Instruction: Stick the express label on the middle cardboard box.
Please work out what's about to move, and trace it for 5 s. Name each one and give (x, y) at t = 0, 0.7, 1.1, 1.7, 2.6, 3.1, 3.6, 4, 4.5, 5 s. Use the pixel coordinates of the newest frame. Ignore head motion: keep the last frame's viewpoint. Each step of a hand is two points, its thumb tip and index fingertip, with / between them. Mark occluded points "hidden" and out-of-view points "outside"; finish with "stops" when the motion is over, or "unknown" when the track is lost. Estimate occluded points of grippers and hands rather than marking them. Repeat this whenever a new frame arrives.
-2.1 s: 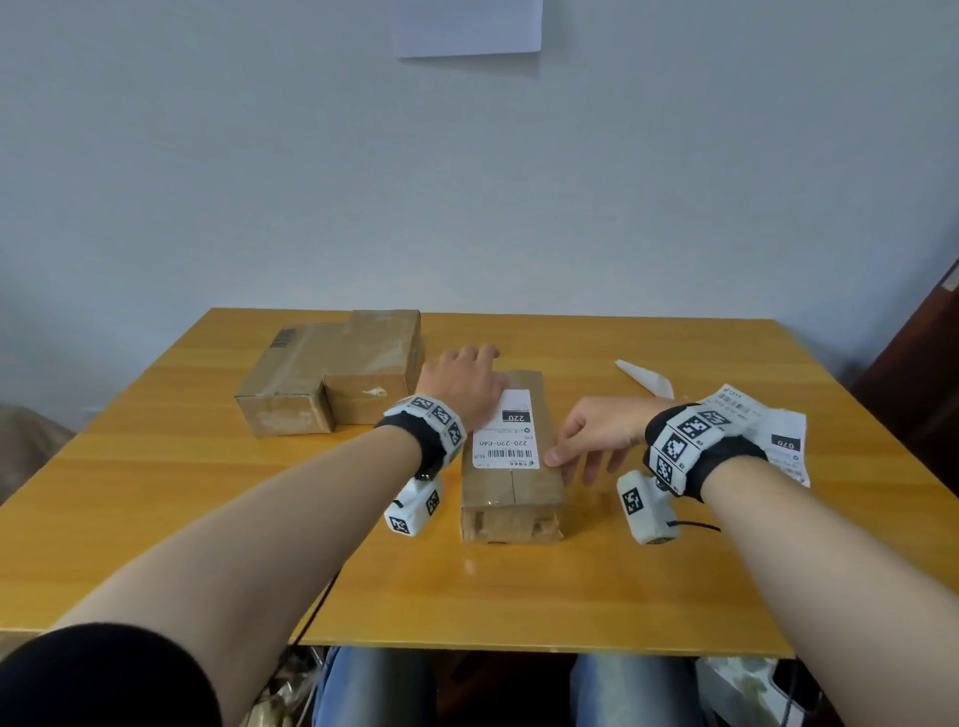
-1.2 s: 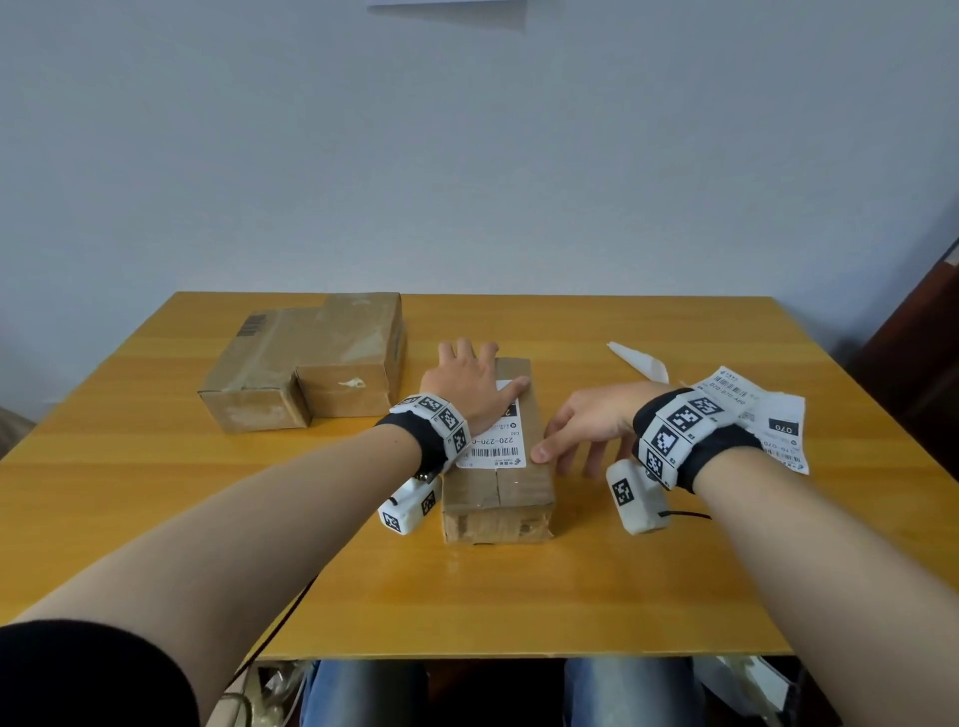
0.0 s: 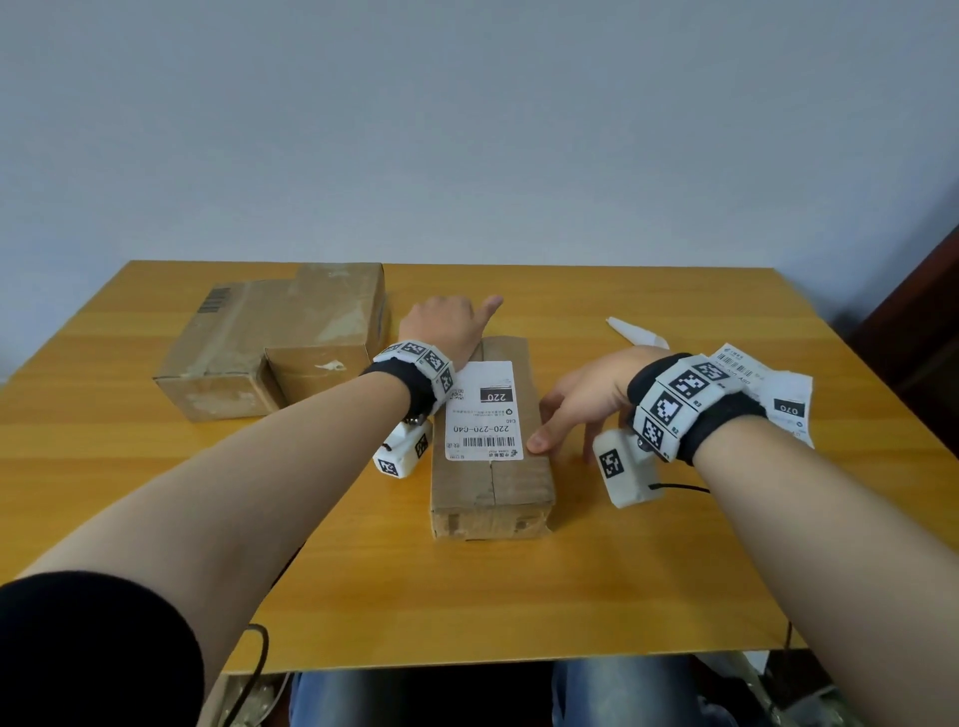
narrow cardboard box with 220 label: (491, 442) (499, 462) (510, 509) (523, 517) (506, 478) (505, 468) (511, 478) (492, 459) (510, 367) (523, 280)
left hand: (498, 298)/(458, 338) (420, 360)/(431, 356) (459, 402)/(444, 446) (501, 426)/(463, 425) (500, 437)/(474, 453) (501, 438)/(477, 451) (498, 426)/(468, 445) (480, 372)/(447, 362) (487, 396)/(489, 354) (499, 322)/(500, 289)
right hand: (536, 443)/(547, 439) (569, 367)/(616, 328) (534, 361)/(572, 332) (491, 380)/(520, 348) (491, 334)/(540, 377) (516, 307)/(545, 353) (562, 317)/(548, 351) (528, 360)/(543, 337) (513, 407)/(530, 331) (525, 338)/(538, 278)

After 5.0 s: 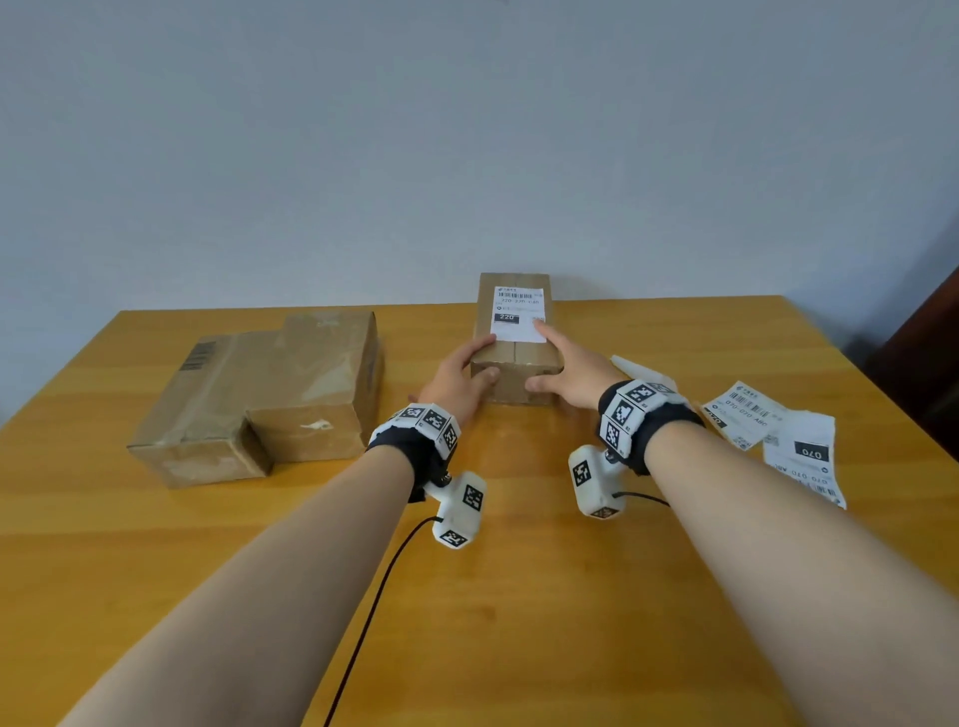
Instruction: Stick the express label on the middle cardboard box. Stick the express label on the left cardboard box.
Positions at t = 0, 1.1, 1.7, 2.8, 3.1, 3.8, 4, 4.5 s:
white 070 express label: (743, 414) hidden (590, 320) (528, 371) (526, 376) (526, 366) (528, 366) (534, 344)
left hand: (496, 368)/(496, 333) (509, 424)/(453, 384) (548, 367)/(556, 371) (511, 348)/(524, 360) (517, 355)/(522, 362) (493, 358)/(505, 371) (488, 359)/(500, 373) (468, 355)/(485, 375)
right hand: (524, 384)/(536, 319) (707, 421)/(727, 420) (618, 350)/(624, 349) (528, 343)/(539, 354) (525, 345)/(529, 361) (528, 362)/(525, 371) (533, 362)/(530, 368) (541, 357)/(535, 360)

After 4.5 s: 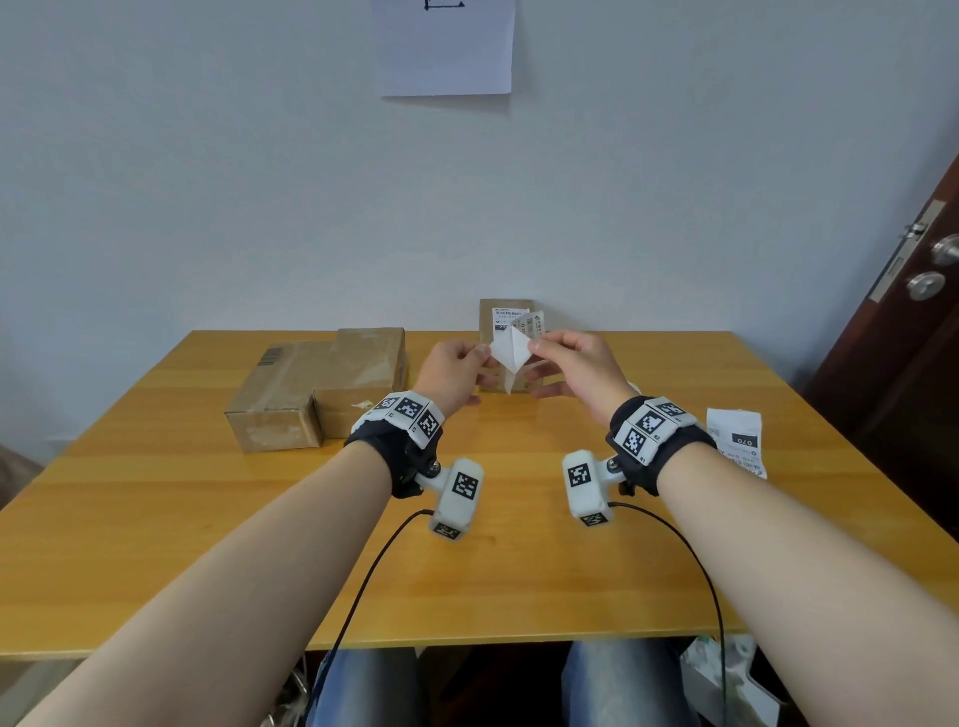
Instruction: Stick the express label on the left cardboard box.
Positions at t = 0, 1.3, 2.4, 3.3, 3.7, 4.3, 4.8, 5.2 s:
tall cardboard box with white tear mark: (363, 378) (363, 378) (363, 378) (363, 378) (363, 378) (378, 390) (467, 451) (498, 463)
white 070 express label: (526, 340) (539, 350) (601, 352) (723, 369) (640, 364) (546, 365) (532, 362) (510, 369)
white label backing paper: (503, 351) (482, 358) (495, 356) hidden hidden (641, 373) stops
left hand: (481, 343)/(492, 357) (443, 357)/(457, 361) (450, 363)/(465, 361) unknown
right hand: (531, 347)/(527, 350) (566, 334)/(556, 341) (628, 355)/(610, 357) (746, 367)/(737, 366) (661, 358)/(653, 361) (561, 349)/(556, 349) (545, 342)/(539, 342) (508, 354)/(514, 363)

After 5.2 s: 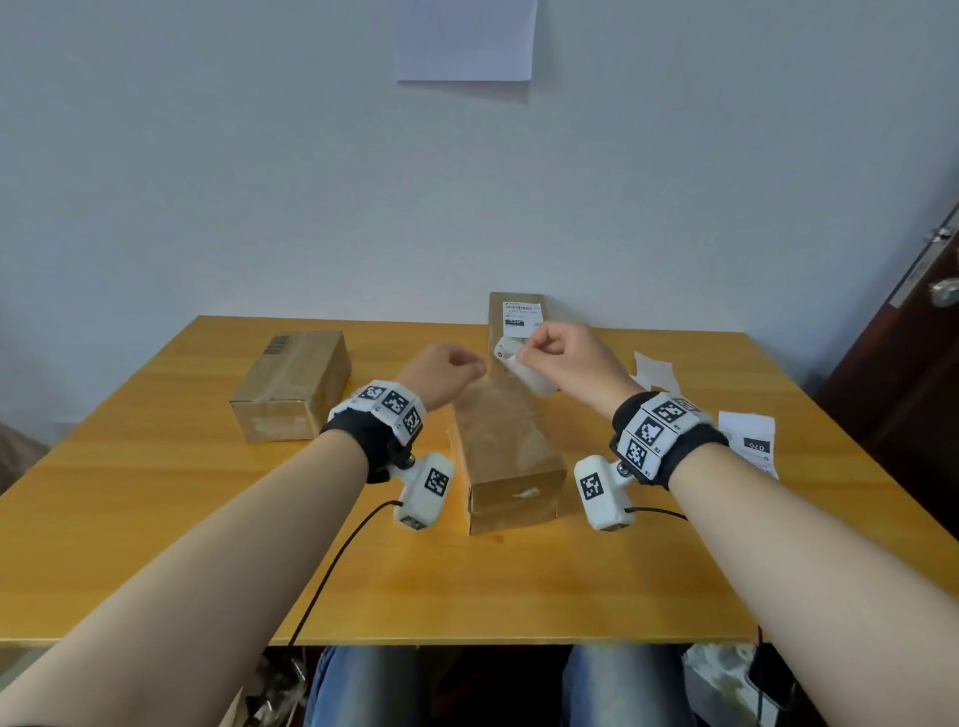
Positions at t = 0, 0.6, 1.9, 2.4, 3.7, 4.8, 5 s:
tall cardboard box with white tear mark: (505, 456) (505, 456) (505, 456) (505, 456) (516, 461) (522, 504) (525, 502)
white 070 express label: (523, 366) (499, 361) (503, 402) (509, 412) (517, 417) (536, 475) (538, 476)
left hand: (486, 366)/(486, 362) (483, 335)/(488, 355) (476, 371)/(470, 384) (487, 381)/(478, 386) (500, 414)/(476, 380) (517, 448)/(509, 418) (520, 446)/(501, 413)
right hand: (522, 350)/(527, 359) (501, 409)/(510, 400) (528, 439)/(561, 447) (527, 445)/(556, 452) (531, 450)/(561, 451) (489, 406)/(501, 388) (497, 405)/(515, 388)

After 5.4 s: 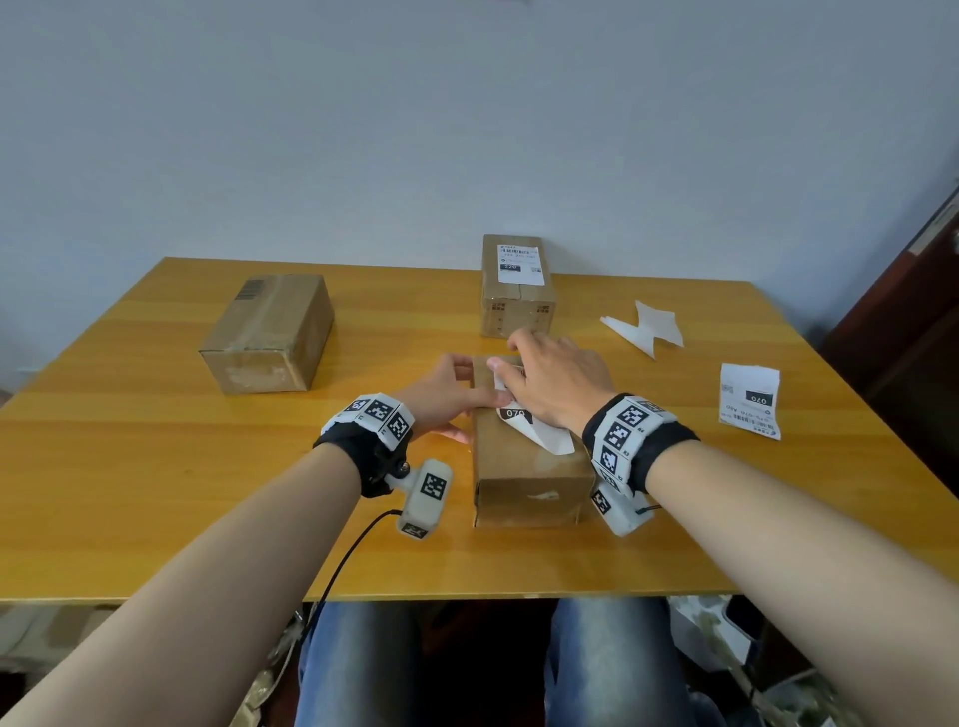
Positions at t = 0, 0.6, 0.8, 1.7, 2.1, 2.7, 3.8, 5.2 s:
tall cardboard box with white tear mark: (529, 448) (503, 422) (503, 422) (506, 417) (506, 417) (495, 432) (498, 410) (479, 417)
white 070 express label: (536, 424) (510, 400) (511, 398) (510, 386) (510, 386) (506, 397) (504, 386) (471, 403)
left hand: (509, 397)/(479, 368) (489, 380)/(473, 357) (488, 379)/(473, 355) (489, 379)/(478, 354) (489, 379)/(478, 353) (475, 368)/(464, 360) (418, 340)/(389, 324) (466, 402)/(435, 383)
right hand: (496, 358)/(515, 351) (469, 340)/(499, 350) (469, 331)/(505, 357) (478, 306)/(515, 335) (478, 299)/(509, 334) (476, 336)/(486, 342) (525, 330)/(553, 375) (432, 363)/(448, 323)

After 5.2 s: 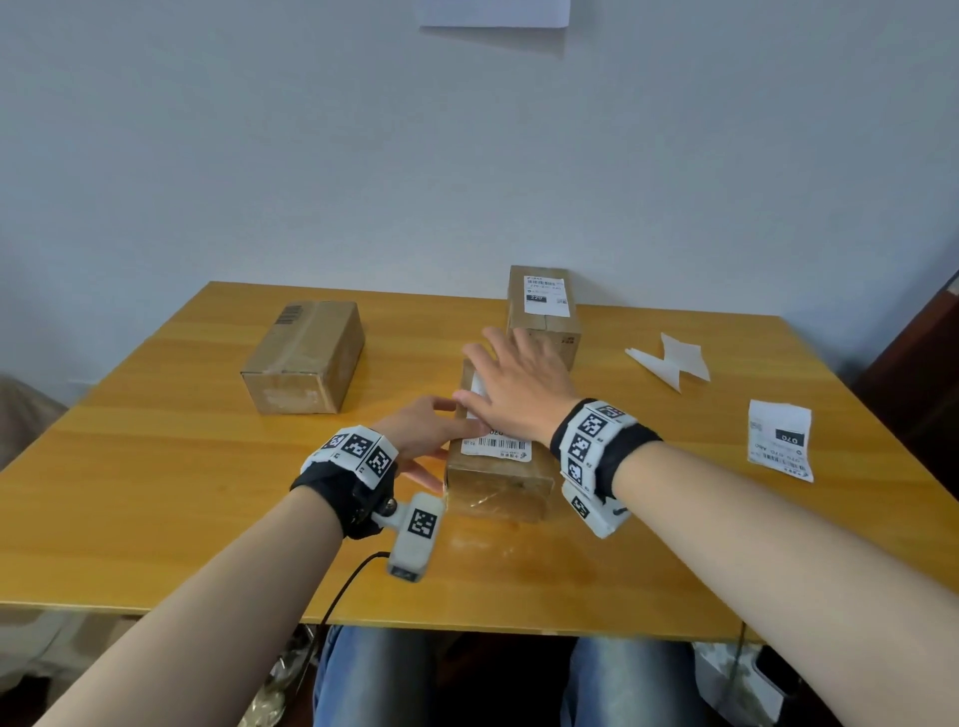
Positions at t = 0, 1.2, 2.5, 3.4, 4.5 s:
tall cardboard box with white tear mark: (503, 447) (504, 440) (498, 446) (499, 420) (476, 441)
white 070 express label: (496, 432) (503, 417) (501, 419) (503, 390) (486, 410)
left hand: (491, 431)/(460, 410) (490, 438)/(466, 427) (485, 419)/(461, 429) (463, 347)/(436, 360) (505, 364)/(467, 351)
right hand: (459, 391)/(475, 352) (498, 339)/(525, 376) (533, 338)/(542, 369) (549, 360)/(567, 394) (495, 416)/(505, 417)

